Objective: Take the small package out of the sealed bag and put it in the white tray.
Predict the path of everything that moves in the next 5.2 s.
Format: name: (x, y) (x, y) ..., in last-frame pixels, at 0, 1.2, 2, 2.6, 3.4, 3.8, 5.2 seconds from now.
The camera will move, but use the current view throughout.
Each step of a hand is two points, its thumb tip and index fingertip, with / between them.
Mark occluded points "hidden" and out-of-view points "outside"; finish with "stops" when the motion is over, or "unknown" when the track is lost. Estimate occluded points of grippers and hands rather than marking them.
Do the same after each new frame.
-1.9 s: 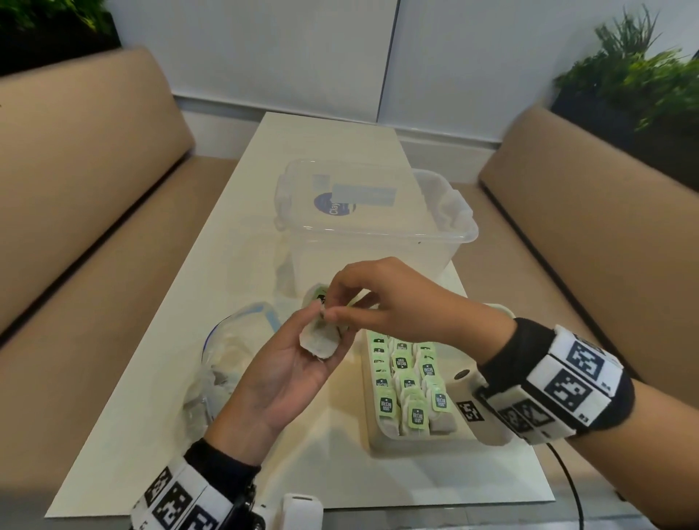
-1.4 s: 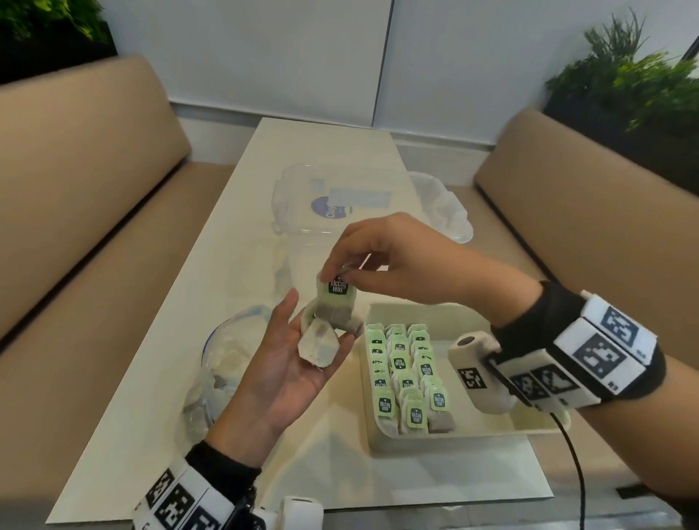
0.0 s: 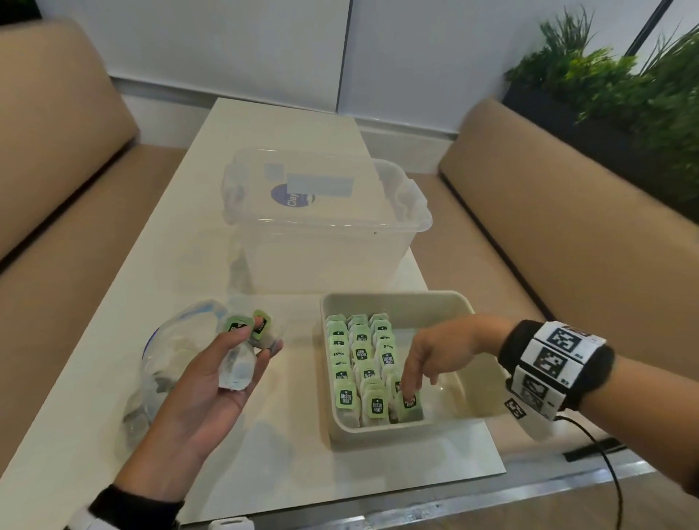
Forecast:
tea bag with green tag: (408, 407) (398, 411) (428, 407) (406, 407) (400, 410) (400, 410) (407, 411)
tea bag with green tag: (262, 329) (301, 314) (291, 313) (285, 316) (288, 317) (300, 318) (276, 319)
tea bag with green tag: (236, 367) (269, 348) (264, 343) (258, 346) (260, 348) (273, 350) (249, 350)
tea bag with green tag: (237, 328) (268, 312) (263, 311) (258, 314) (259, 315) (272, 315) (247, 316)
left hand: (250, 330)/(253, 327) (264, 313)/(302, 304) (261, 316)/(289, 303) (254, 314)/(280, 304) (254, 315)/(280, 302) (267, 320)/(300, 307) (213, 318)/(252, 317)
right hand: (424, 373)/(405, 396) (369, 320)/(359, 328) (426, 403)/(403, 403) (409, 395)/(388, 395) (395, 370)/(389, 358) (383, 378)/(392, 385) (408, 402)/(403, 397)

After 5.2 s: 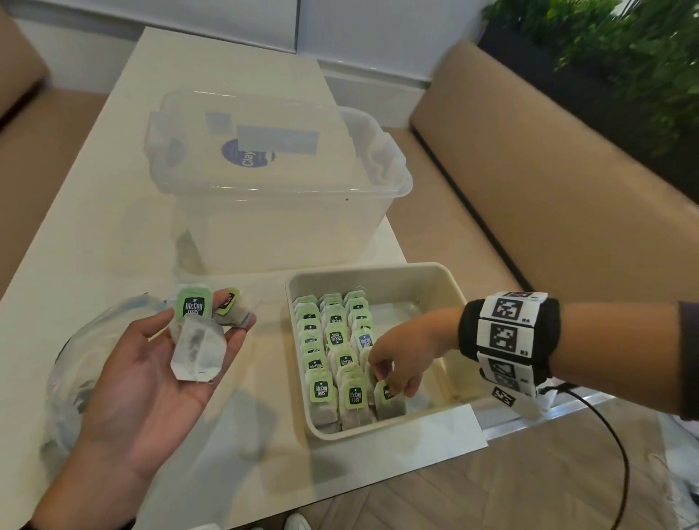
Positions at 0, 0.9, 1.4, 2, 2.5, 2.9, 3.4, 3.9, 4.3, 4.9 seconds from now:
tea bag with green tag: (232, 309) (238, 314) (247, 319) (276, 323) (298, 300) (284, 274) (271, 259) (267, 258) (269, 272) (271, 294)
tea bag with green tag: (199, 350) (205, 355) (214, 358) (243, 358) (231, 363) (249, 372) (245, 355) (256, 359) (248, 366) (250, 374)
tea bag with green tag: (193, 309) (198, 313) (208, 315) (236, 308) (224, 309) (236, 302) (213, 296) (220, 304) stops
left hand: (145, 316)/(200, 309) (140, 329)/(189, 327) (196, 320)/(239, 301) (230, 315)/(286, 286) (252, 316)/(270, 293) (305, 331)/(280, 274) (269, 289)/(262, 255) (275, 287)/(278, 258) (268, 291)/(266, 258) (296, 303)/(285, 280)
right hand: (389, 388)/(384, 382) (382, 381)/(405, 363) (392, 397)/(411, 368) (312, 349)/(285, 294) (312, 290)/(273, 269) (312, 240)/(288, 223) (297, 231)/(299, 217) (265, 209)/(262, 206) (267, 223)/(267, 223) (280, 243)/(275, 236)

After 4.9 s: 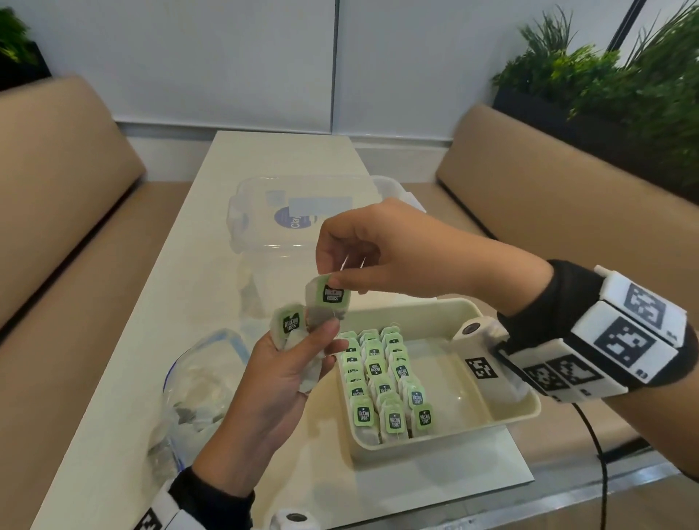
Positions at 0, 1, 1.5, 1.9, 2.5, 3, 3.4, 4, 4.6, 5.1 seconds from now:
tea bag with green tag: (328, 302) (426, 423) (421, 425) stops
tea bag with green tag: (310, 374) (249, 396) (251, 393) (281, 379) (322, 315) (343, 306) (347, 315) (361, 340) (435, 371) (415, 344)
tea bag with green tag: (288, 327) (232, 358) (238, 348) (268, 346) (292, 301) (307, 323) (305, 336) (338, 357) (242, 373) (239, 373)
left hand: (341, 320)/(332, 307) (259, 347)/(266, 338) (264, 343)/(276, 338) (271, 342)/(308, 330) (295, 286)/(322, 282) (343, 317)/(348, 313) (343, 332)/(349, 324) (385, 359)/(385, 346) (273, 361)/(284, 346) (270, 360)/(280, 350)
right hand: (329, 279)/(326, 274) (432, 397)/(407, 414) (430, 400)/(405, 419) (391, 343)/(370, 349) (317, 341)/(312, 318) (344, 288)/(335, 280) (353, 292)/(344, 289) (355, 319)/(346, 320) (456, 344)/(436, 363) (440, 325)/(417, 338)

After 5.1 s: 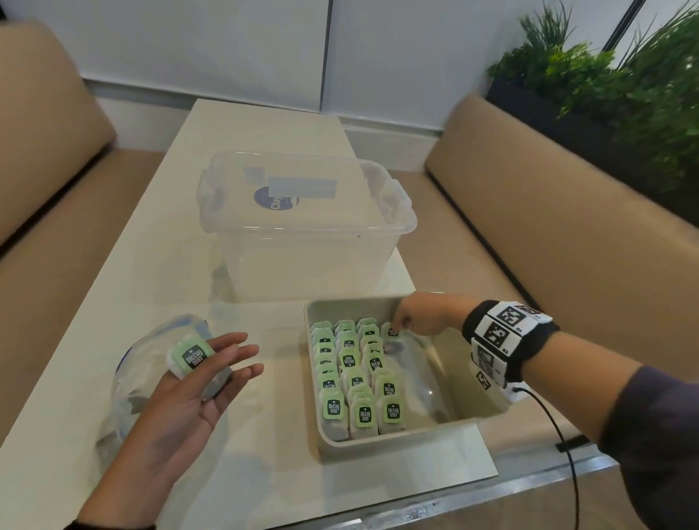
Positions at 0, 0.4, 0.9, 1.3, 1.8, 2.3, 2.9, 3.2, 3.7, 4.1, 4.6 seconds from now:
tea bag with green tag: (198, 364) (257, 358) (321, 303) (336, 304) (409, 360) (391, 342) hidden hidden hidden hidden (380, 343)
clear zip bag with blue seal: (139, 382) (139, 382) (139, 382) (139, 382) (139, 382) (139, 382) (139, 382) (154, 420) (162, 420) (160, 417) (157, 405)
left hand: (234, 351)/(246, 339) (266, 385)/(283, 335) (345, 344)/(339, 295) (350, 335)/(345, 308) (250, 336)/(261, 323) (224, 340)/(237, 324) (89, 411)/(69, 388) (191, 484)/(102, 402) (168, 469)/(101, 409) (172, 459)/(131, 414) (142, 443)/(126, 421)
right hand: (417, 319)/(393, 330) (417, 315)/(391, 319) (314, 290)/(304, 286) (342, 286)/(335, 287) (434, 333)/(409, 351) (418, 322)/(392, 332) (191, 368)/(168, 376) (154, 424)/(167, 408) (136, 426)/(155, 438) (143, 412)/(149, 412) (163, 341)/(122, 362)

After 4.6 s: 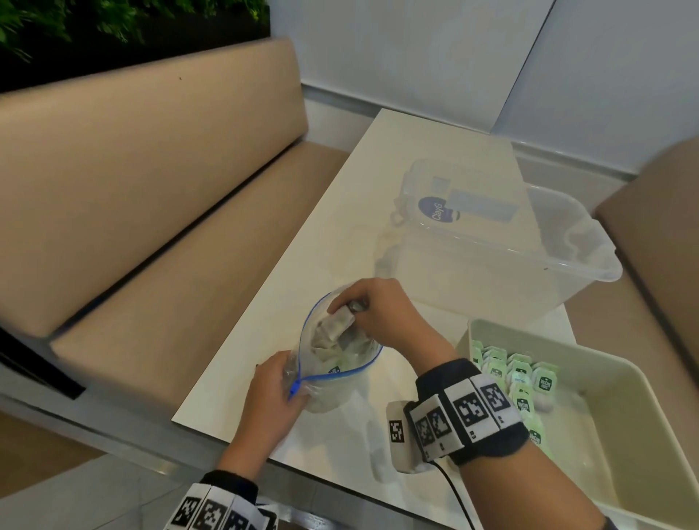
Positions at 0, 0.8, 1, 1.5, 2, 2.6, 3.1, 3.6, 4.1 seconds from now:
clear zip bag with blue seal: (332, 355) (324, 338) stops
bunch of tea bags: (336, 326) (341, 316) (344, 312) (351, 319) (362, 345) (388, 357) (392, 363) (394, 356) (402, 359)
tea bag with green tag: hidden hidden hidden hidden hidden hidden hidden (420, 310) (430, 298)
left hand: (314, 380)/(311, 357) (350, 373)/(358, 381) (369, 361)/(374, 377) (312, 272)/(374, 281) (359, 301)/(389, 303) (386, 312)/(402, 325) (373, 301)/(426, 331) (391, 306)/(420, 325) (421, 338)/(429, 329)
right hand: (360, 306)/(328, 312) (350, 309)/(332, 304) (351, 305)/(332, 298) (354, 294)/(341, 289) (376, 332)/(356, 314) (390, 338)/(373, 309) (386, 349)/(379, 322) (418, 325)/(404, 308) (433, 284)/(421, 269)

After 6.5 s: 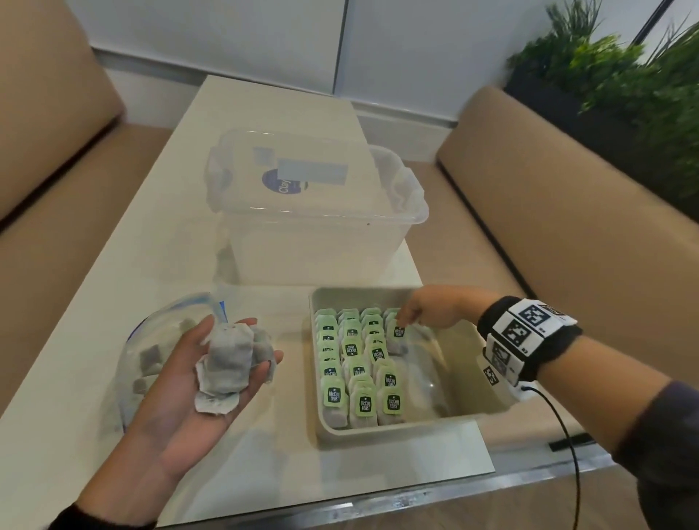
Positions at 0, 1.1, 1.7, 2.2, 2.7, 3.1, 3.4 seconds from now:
bunch of tea bags: (229, 365) (237, 373) (242, 362) (243, 353) (236, 370) (238, 367) (246, 363)
tea bag with green tag: hidden (292, 339) (281, 314) (288, 298) (415, 349) (399, 340) (398, 340)
left hand: (209, 330)/(259, 318) (250, 323)/(295, 322) (285, 338)/(289, 311) (282, 324)/(284, 305) (257, 364)/(267, 323) (257, 347)/(265, 323) (232, 330)/(282, 307)
right hand: (423, 314)/(400, 326) (311, 308)/(291, 313) (291, 283)/(274, 290) (316, 270)/(295, 276) (442, 327)/(410, 347) (430, 316)/(395, 334) (425, 316)/(391, 325)

